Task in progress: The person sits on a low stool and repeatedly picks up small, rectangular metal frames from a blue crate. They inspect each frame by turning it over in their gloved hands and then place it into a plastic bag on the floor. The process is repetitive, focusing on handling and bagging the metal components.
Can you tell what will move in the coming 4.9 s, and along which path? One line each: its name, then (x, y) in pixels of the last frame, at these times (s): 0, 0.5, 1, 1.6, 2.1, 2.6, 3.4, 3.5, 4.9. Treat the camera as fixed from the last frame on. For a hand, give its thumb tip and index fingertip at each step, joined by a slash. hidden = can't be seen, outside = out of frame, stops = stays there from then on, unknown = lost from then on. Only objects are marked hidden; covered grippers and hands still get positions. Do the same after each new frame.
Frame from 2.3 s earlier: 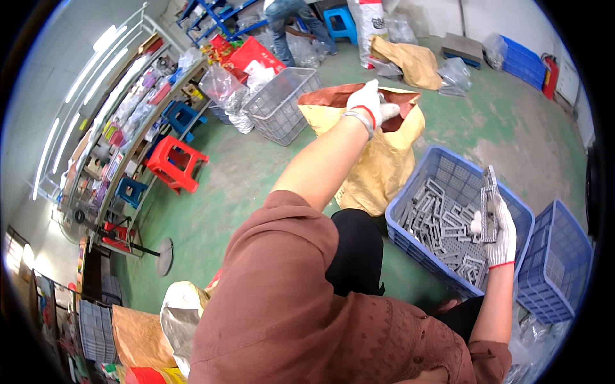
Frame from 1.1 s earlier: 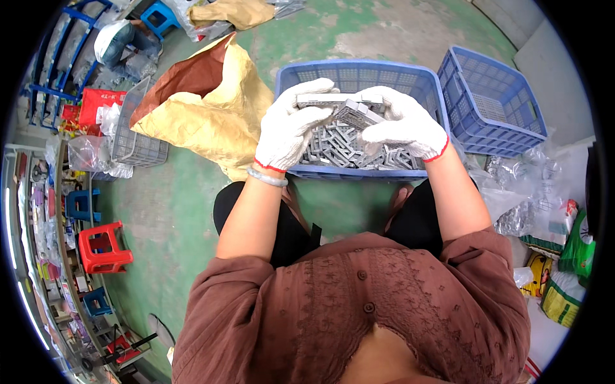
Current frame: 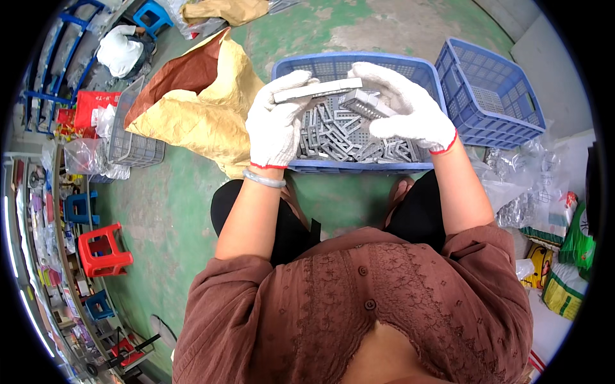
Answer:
rectangular metal frame: (318, 90) (320, 91) (329, 93) (332, 89) (329, 82) (190, 41) hidden hidden hidden
rectangular metal frame: (369, 106) (381, 101) (387, 95) (390, 92) (397, 91) (391, 94) (365, 111) (365, 110) (340, 86)
left hand: (303, 94)/(303, 75) (291, 91)/(305, 79) (282, 75)/(308, 73) (304, 93)/(315, 85) (329, 108)/(284, 59) (193, 60)/(168, 67) (342, 101)/(345, 84) (340, 101)/(344, 83) (316, 90)/(315, 72)
right hand: (377, 128)/(360, 68) (379, 97)/(361, 78) (384, 85)/(361, 73) (390, 88)/(367, 71) (397, 85)/(374, 67) (392, 87)/(365, 75) (400, 54)/(344, 90) (402, 53)/(346, 90) (392, 69)/(364, 75)

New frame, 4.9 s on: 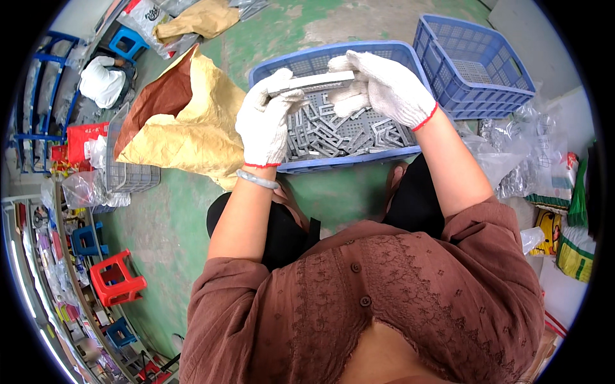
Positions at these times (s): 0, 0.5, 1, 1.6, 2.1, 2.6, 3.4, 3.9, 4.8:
rectangular metal frame: (311, 84) (309, 82) (307, 82) (308, 84) (307, 83) (307, 82) (313, 83) (305, 84) (286, 107)
left hand: (288, 93)/(285, 75) (287, 92)/(285, 74) (286, 91)/(283, 73) (286, 92)/(284, 73) (287, 93)/(285, 74) (294, 98)/(296, 85) (294, 96)/(304, 90) (279, 88)/(283, 84) (259, 91)/(273, 79)
right hand: (360, 56)/(334, 69) (354, 64)/(334, 66) (356, 64)/(334, 61) (357, 70)/(336, 59) (358, 64)/(335, 58) (349, 77)/(333, 64) (350, 76)/(338, 64) (347, 80)/(334, 69) (322, 129)/(313, 128)

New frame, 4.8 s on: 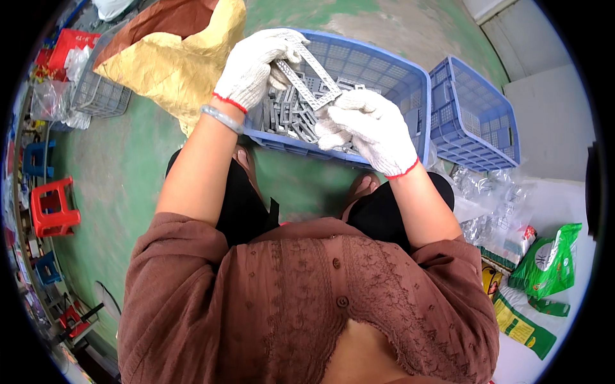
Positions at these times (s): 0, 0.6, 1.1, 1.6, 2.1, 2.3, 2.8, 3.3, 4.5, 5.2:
rectangular metal frame: (307, 75) (296, 86) (296, 87) (296, 88) (296, 87) (296, 88) (296, 87) (296, 86) (295, 83) (323, 69)
right hand: (339, 112)/(327, 107) (320, 131)/(312, 124) (320, 132)/(311, 126) (320, 133)/(310, 126) (320, 133)/(311, 127) (321, 133)/(312, 127) (319, 133)/(312, 129) (320, 134)/(311, 130) (318, 136)/(310, 132) (363, 92)/(356, 81)

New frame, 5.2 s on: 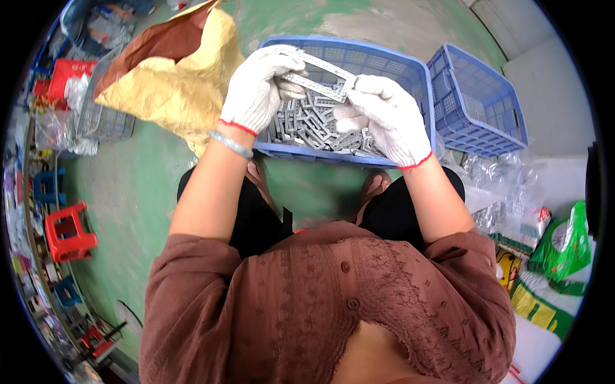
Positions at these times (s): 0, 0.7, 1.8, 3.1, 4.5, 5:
rectangular metal frame: (318, 77) (347, 84) (342, 88) (345, 92) (367, 91) (453, 111)
left hand: (288, 63)/(300, 57) (332, 80)/(336, 67) (325, 78)/(330, 74) (316, 62)/(336, 69) (335, 100)/(347, 56) (345, 105)/(336, 65)
right hand: (360, 96)/(352, 85) (390, 78)/(385, 58) (385, 80)/(377, 61) (396, 78)/(381, 64) (392, 100)/(394, 69) (469, 114)/(469, 99)

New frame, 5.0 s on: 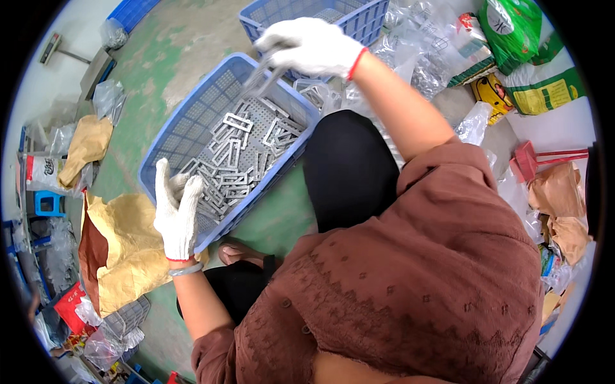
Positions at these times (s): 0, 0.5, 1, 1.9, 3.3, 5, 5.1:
rectangular metal frame: (263, 75) (410, 42) (400, 63) hidden hidden hidden hidden
left hand: (195, 184)/(166, 165) (213, 190)/(194, 172) (219, 191)/(201, 174) (226, 196)/(209, 182) (209, 214)/(195, 197) (203, 219)/(191, 205) (203, 219)/(191, 205)
right hand: (275, 60)/(264, 47) (416, 35)/(410, 30) (410, 67)/(401, 67) (320, 89)/(314, 86) (295, 150)/(280, 151) (297, 132)/(281, 134) (295, 132)/(279, 133)

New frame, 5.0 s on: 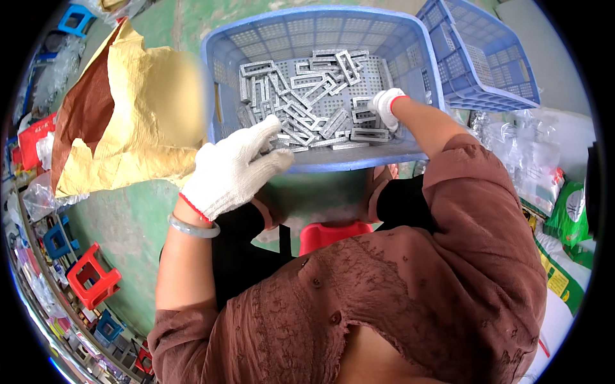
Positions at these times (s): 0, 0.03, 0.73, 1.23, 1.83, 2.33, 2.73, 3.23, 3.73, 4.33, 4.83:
rectangular metal frame: hidden hidden (321, 109) (317, 156) (317, 138) (334, 136) (345, 143) (322, 119) (75, 78) hidden hidden
rectangular metal frame: hidden hidden (342, 81) (334, 130) (318, 112) (345, 90) (358, 77) (383, 49) (379, 49) (359, 86) (357, 112)
rectangular metal frame: hidden hidden (346, 64) (337, 117) (322, 77) (358, 58) (382, 42) (409, 23) (404, 24) (391, 38) (378, 56)
left hand: (282, 159)/(272, 126) (281, 159)/(272, 126) (227, 72)/(310, 75) (257, 115)/(297, 92) (246, 117)/(285, 99) (311, 159)/(287, 86) (327, 178)/(305, 104) (283, 166)/(252, 82) (71, 121)/(35, 90) (263, 88)/(229, 43) (279, 50)/(326, 82)
right hand: (395, 126)/(377, 112) (394, 125)/(376, 110) (367, 119)/(374, 80) (352, 159)/(354, 118) (349, 97)/(323, 99) (375, 74)/(350, 57) (400, 67)/(369, 50) (427, 43)/(401, 34) (416, 39)/(395, 32) (414, 97)/(365, 47) (436, 72)/(390, 53)

